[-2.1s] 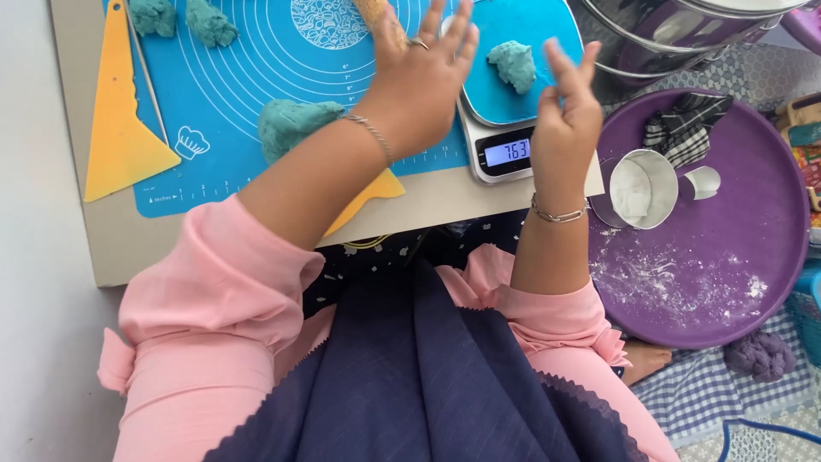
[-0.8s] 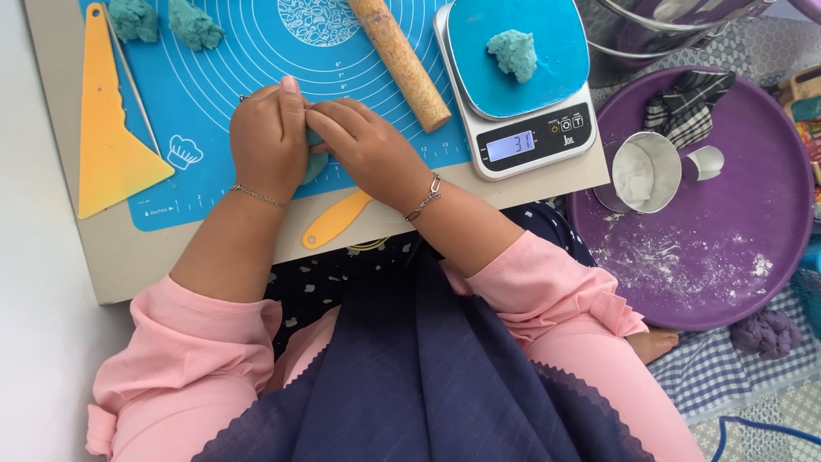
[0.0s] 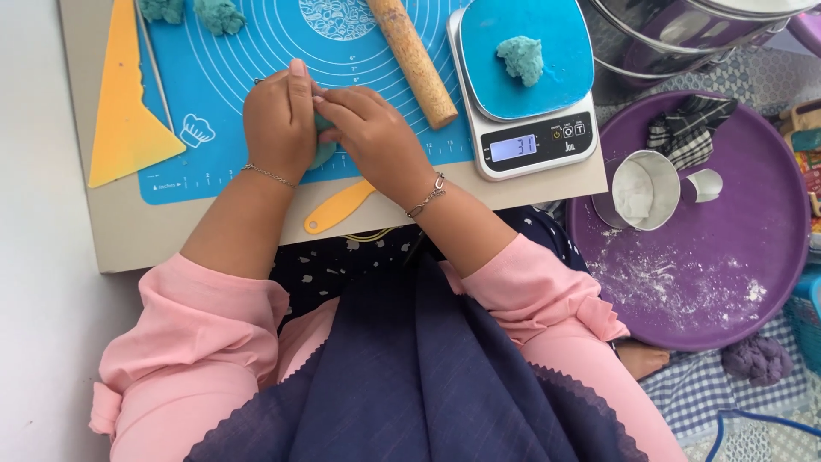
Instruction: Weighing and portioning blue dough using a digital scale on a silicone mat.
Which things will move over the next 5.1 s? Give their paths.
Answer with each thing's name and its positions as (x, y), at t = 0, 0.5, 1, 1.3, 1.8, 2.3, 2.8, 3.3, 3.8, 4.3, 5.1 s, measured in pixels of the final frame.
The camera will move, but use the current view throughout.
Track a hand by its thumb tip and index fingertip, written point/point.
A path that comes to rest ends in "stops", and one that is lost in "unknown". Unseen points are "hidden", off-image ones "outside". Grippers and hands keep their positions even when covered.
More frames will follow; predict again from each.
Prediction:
large blue dough lump: (319, 144) (326, 145) (330, 148) (331, 144) (306, 128) (306, 128) (306, 128) (326, 145) (320, 139) (329, 142) (306, 140)
left hand: (296, 65)/(319, 103) (310, 67)/(318, 107) (312, 73)/(315, 111) (322, 75)/(324, 85) (510, 86)/(521, 37) (477, 82)/(489, 22) (328, 126)/(351, 106) (312, 122)/(321, 101) (334, 128)/(320, 100) (341, 129)/(321, 102) (487, 101)/(527, 45)
right hand: (326, 133)/(316, 102) (353, 154)/(343, 136) (381, 193)/(368, 178) (501, 149)/(503, 109) (538, 58)/(540, 37) (620, 70)/(619, 40) (383, 176)/(377, 147) (357, 183)/(356, 155) (350, 163)/(342, 147) (377, 195)/(376, 186) (537, 90)/(527, 53)

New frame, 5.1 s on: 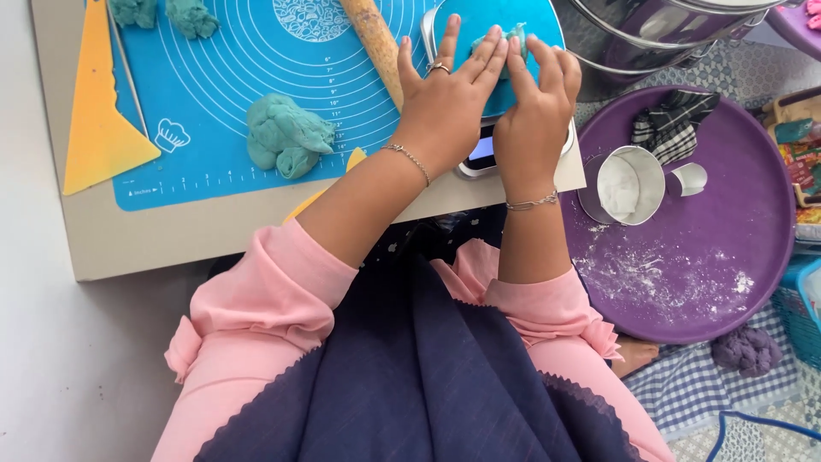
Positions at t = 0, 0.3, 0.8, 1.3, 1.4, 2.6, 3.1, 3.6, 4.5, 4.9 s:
small blue dough portion: (511, 45) (511, 45) (511, 45) (511, 45) (511, 45) (503, 48) (508, 21) (397, 4) outside outside
left hand: (469, 95)/(507, 40) (458, 95)/(496, 39) (464, 92)/(515, 43) (469, 82)/(493, 31) (460, 77)/(477, 48) (449, 72)/(460, 39) (454, 64)/(468, 31) outside outside outside
right hand: (517, 84)/(506, 48) (542, 90)/(533, 41) (535, 78)/(515, 47) (539, 110)/(534, 95) (474, 141)/(474, 135) (486, 68)/(492, 11) (512, 38)/(507, 16) outside outside outside

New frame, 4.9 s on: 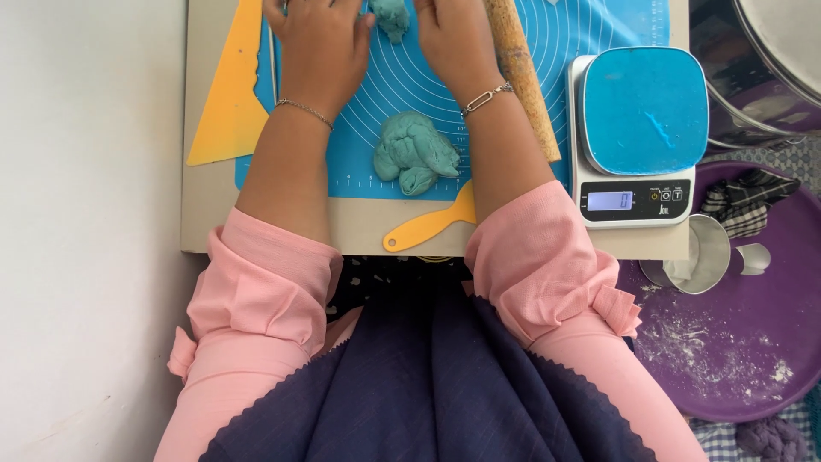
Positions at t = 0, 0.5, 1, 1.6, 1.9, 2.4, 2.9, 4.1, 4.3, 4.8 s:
large blue dough lump: (413, 151) (435, 152) (423, 139) (419, 138) (426, 125) (436, 123) (420, 129) (429, 133) stops
left hand: (370, 7)/outside (419, 198)/(430, 122) (399, 192)/(412, 108) (426, 184)/(433, 107) (428, 167)/(428, 101) (433, 168)/(428, 103) (428, 161)/(433, 114) (438, 146)/(436, 115) (438, 145)/(438, 115) (427, 143)/(436, 122)
right hand: outside (467, 104)/(460, 89) (409, 200)/(427, 82) (409, 122)/(434, 99) (429, 91)/(436, 84) (479, 68)/(472, 64) (409, 98)/(448, 98) (464, 68)/(475, 84) stops

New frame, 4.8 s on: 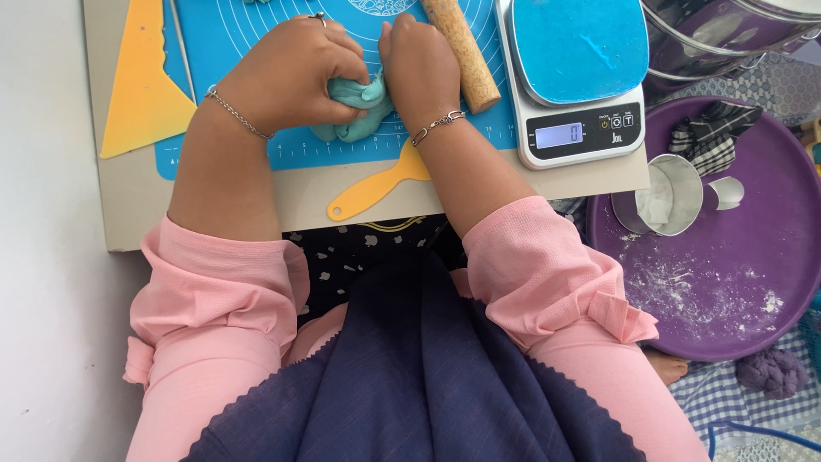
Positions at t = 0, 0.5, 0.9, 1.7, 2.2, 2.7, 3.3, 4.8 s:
large blue dough lump: (355, 104) (347, 104) (339, 106) (328, 84) (314, 57) (321, 79) (313, 92) (366, 87)
left hand: (355, 111)/(359, 87) (342, 113)/(351, 92) (333, 118)/(338, 89) (324, 87)/(324, 59) (308, 30)/(297, 7) (351, 123)/(341, 51) (324, 133)/(333, 84) (399, 121)/(404, 61)
right hand: (388, 23)/(404, 37) (386, 19)/(401, 31) (384, 19)/(401, 28) (377, 26)/(378, 17) (358, 78)/(349, 34) (355, 90)/(355, 67) (349, 124)/(381, 129) (572, 86)/(578, 58)

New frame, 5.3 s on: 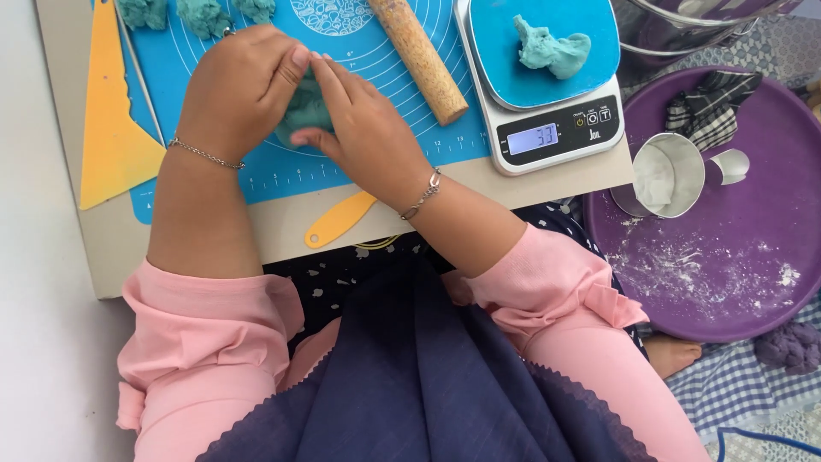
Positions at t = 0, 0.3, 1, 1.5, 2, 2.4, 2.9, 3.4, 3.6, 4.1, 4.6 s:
large blue dough lump: (303, 108) (304, 89) (306, 99) (309, 114) (305, 97) (306, 106) (306, 103) (308, 103) (303, 97) (301, 103) (299, 104)
left hand: (306, 45)/(298, 66) (342, 113)/(314, 64) (334, 126)/(321, 77) (323, 129)/(329, 87) (317, 98)/(311, 63) (324, 124)/(322, 83) (327, 122)/(321, 81) (333, 126)/(314, 88) (327, 123)/(308, 91) (338, 132)/(311, 92) (331, 139)/(330, 71)
right hand: (292, 139)/(315, 57) (329, 125)/(326, 74) (350, 114)/(345, 93) (356, 165)/(347, 148) (381, 209)/(379, 180) (569, 40)/(576, 25) (555, 90)/(572, 26) (331, 156)/(335, 92) (325, 133)/(319, 71) (346, 119)/(339, 99) (333, 120)/(323, 96)

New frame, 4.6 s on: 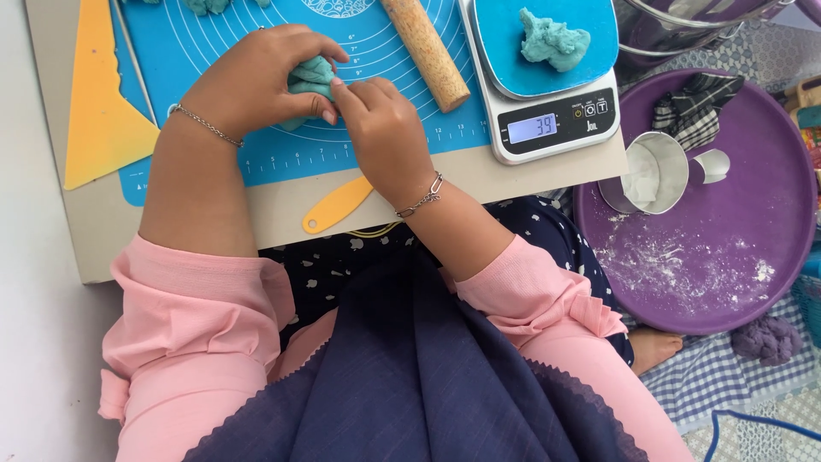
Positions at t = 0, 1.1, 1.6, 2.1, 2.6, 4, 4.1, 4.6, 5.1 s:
large blue dough lump: (310, 85) (288, 99) stops
small blue dough portion: (554, 41) (554, 41) (554, 41) (554, 41) (554, 41) (201, 20) (206, 21) hidden hidden
left hand: (337, 124)/(340, 55) (418, 116)/(422, 68) (489, 100)/(490, 77) (467, 81)/(469, 81) (497, 112)/(506, 55) (242, 22)/outside (271, 30)/outside (150, 6)/outside (170, 46)/(158, 18)
right hand: (341, 104)/(333, 80) (546, 53)/(543, 45) (597, 58)/(594, 17) (689, 148)/(670, 139) (524, 93)/(583, 32) (270, 26)/outside (263, 34)/(225, 4) outside outside

